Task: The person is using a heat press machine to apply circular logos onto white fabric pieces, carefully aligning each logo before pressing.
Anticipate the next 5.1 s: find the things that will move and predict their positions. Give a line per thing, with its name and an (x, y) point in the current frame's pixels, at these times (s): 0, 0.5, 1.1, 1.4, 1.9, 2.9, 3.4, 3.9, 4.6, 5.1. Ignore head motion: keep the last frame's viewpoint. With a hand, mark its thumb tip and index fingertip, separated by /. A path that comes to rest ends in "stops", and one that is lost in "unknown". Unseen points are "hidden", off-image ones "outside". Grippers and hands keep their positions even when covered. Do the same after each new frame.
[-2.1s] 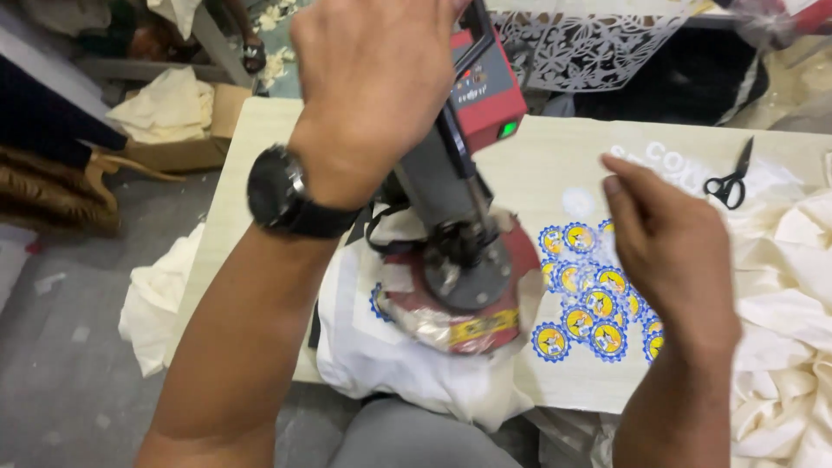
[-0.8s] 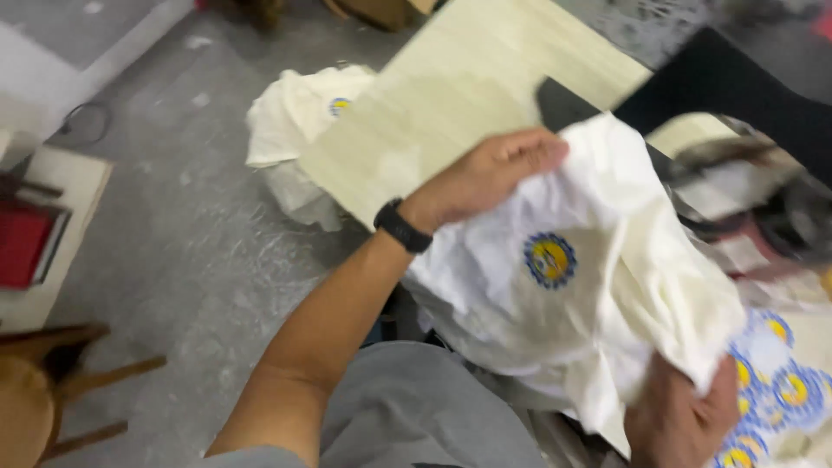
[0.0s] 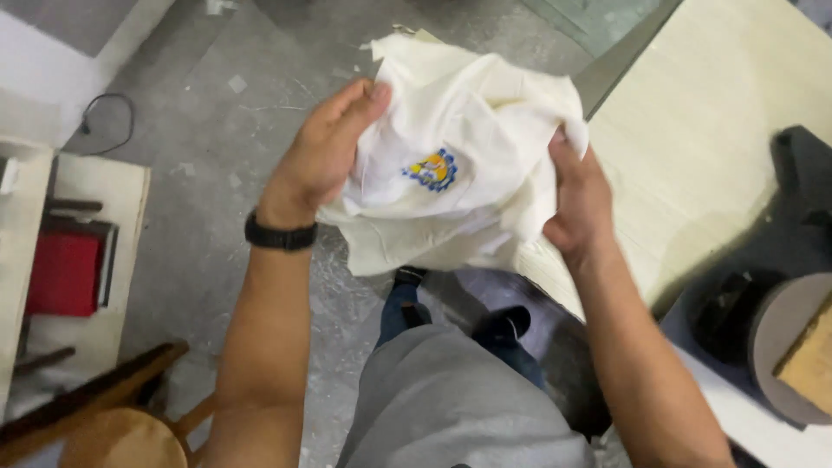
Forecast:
white garment with pocket: (458, 149) (452, 129) (421, 120) stops
left hand: (382, 90)/(390, 114) (441, 198)/(440, 182) (566, 220)/(565, 209) outside outside outside outside outside outside outside
right hand: (551, 136)/(549, 115) (488, 145)/(491, 118) (814, 445)/(787, 420) outside outside outside unknown

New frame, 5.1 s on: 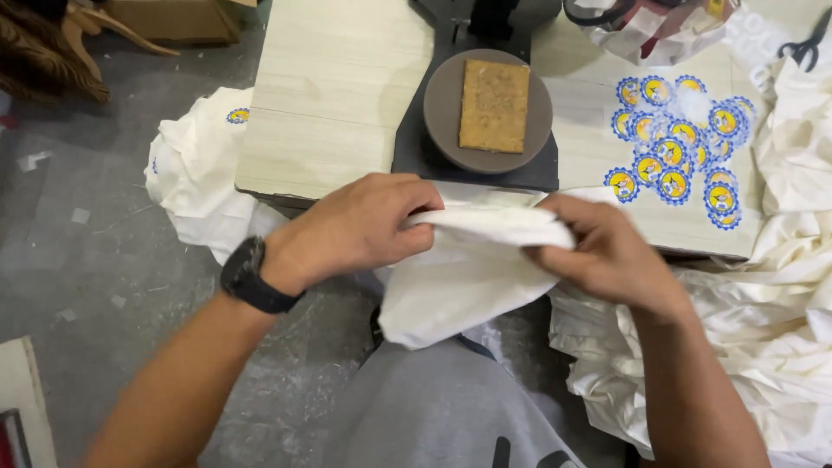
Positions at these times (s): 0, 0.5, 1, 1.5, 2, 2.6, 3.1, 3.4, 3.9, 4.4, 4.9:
white garment with pocket: (474, 260) (466, 269) (524, 112) (502, 119) (503, 123) (493, 130) (503, 109) (506, 115) (505, 116) (499, 125) (502, 119)
left hand: (428, 230)/(436, 216) (426, 266)/(408, 232) (463, 82)/(439, 80) (448, 45)/(437, 38) (453, 54)/(446, 35) (449, 65)/(423, 93) (465, 57)/(451, 50) (461, 77)/(479, 66) (457, 69)/(481, 64) (447, 56)/(437, 63) (448, 48)/(438, 49)
right hand: (527, 252)/(519, 229) (521, 280)/(521, 258) (608, 56)/outside (560, 100)/(575, 98) (561, 156)/(572, 155) (542, 109)/(554, 118) (536, 103)/(530, 85) (541, 97)/(529, 74) (548, 86)/(539, 73) (540, 104)/(557, 97) (549, 109)/(561, 118)

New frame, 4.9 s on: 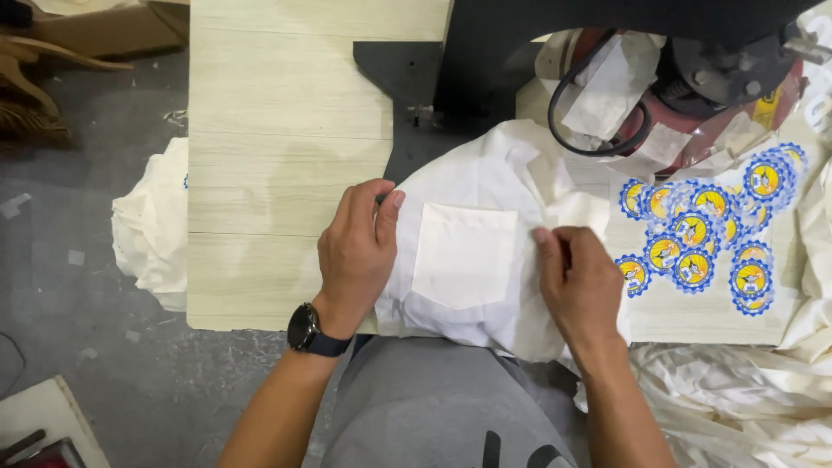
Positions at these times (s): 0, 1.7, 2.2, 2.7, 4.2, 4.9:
red and black heat press swing head: (709, 72) hidden hidden (458, 302) (477, 229) (475, 228)
white garment with pocket: (478, 250) (507, 257) (489, 263) stops
left hand: (399, 195)/(389, 187) (506, 314)/(498, 233) (371, 261)/(375, 256) unknown

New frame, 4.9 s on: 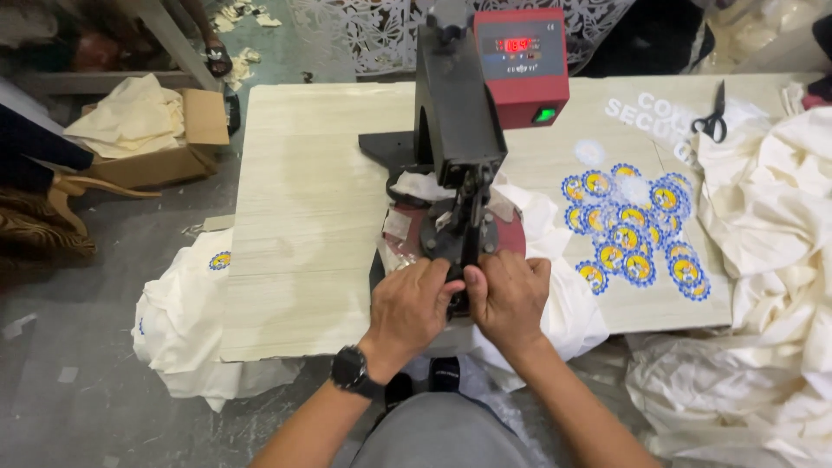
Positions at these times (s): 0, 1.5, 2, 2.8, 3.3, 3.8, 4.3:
red and black heat press swing head: (459, 224) hidden hidden (575, 120) stops
round blue and yellow logo transfer: (638, 268) (638, 268) (638, 268) (638, 268) (660, 258) (525, 272) (439, 261)
left hand: (463, 284)/(446, 273) (314, 204)/(347, 197) (624, 339)/(603, 341) (621, 269)/(605, 253) (640, 255)/(630, 221) (508, 278)/(501, 272) (423, 268)/(415, 260)

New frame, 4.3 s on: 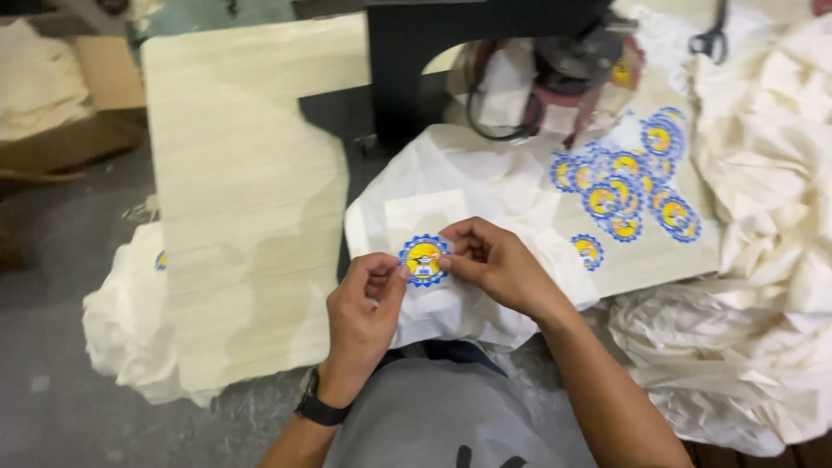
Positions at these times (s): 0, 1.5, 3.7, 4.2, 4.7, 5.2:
red and black heat press swing head: (572, 65) (572, 65) hidden (521, 179) (430, 236) (430, 223)
round blue and yellow logo transfer: (424, 260) (438, 245) (426, 240) (426, 240) hidden hidden
left hand: (405, 268)/(395, 259) (416, 258)/(416, 245) (354, 230)/(347, 222) (394, 39)/(336, 79) (336, 225)/(330, 164) (510, 391)/(469, 372)
right hand: (445, 266)/(445, 238) (458, 253)/(453, 247) unknown

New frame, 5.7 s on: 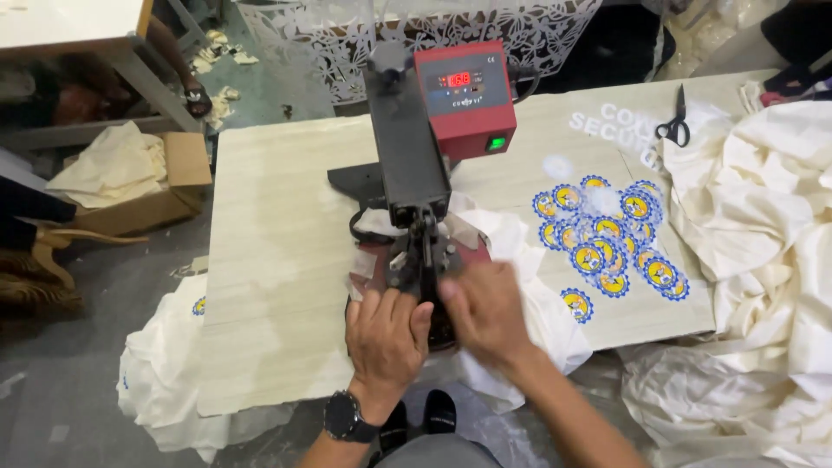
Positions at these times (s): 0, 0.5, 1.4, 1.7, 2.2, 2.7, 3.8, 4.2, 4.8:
left hand: (428, 308)/(411, 321) (424, 307)/(411, 319) (430, 305)/(409, 319) (436, 304)/(414, 314) (421, 312)/(403, 305) (429, 317)/(409, 313) (425, 321)/(407, 315) (427, 323)/(409, 316) (426, 320)/(404, 311)
right hand: (448, 285)/(461, 311) (478, 107)/(473, 92) (438, 303)/(437, 291) (443, 302)/(439, 288) (448, 312)/(446, 287) (446, 329)/(442, 301) (474, 261)/(478, 261) (452, 322)/(451, 298) (569, 278)/(573, 273)

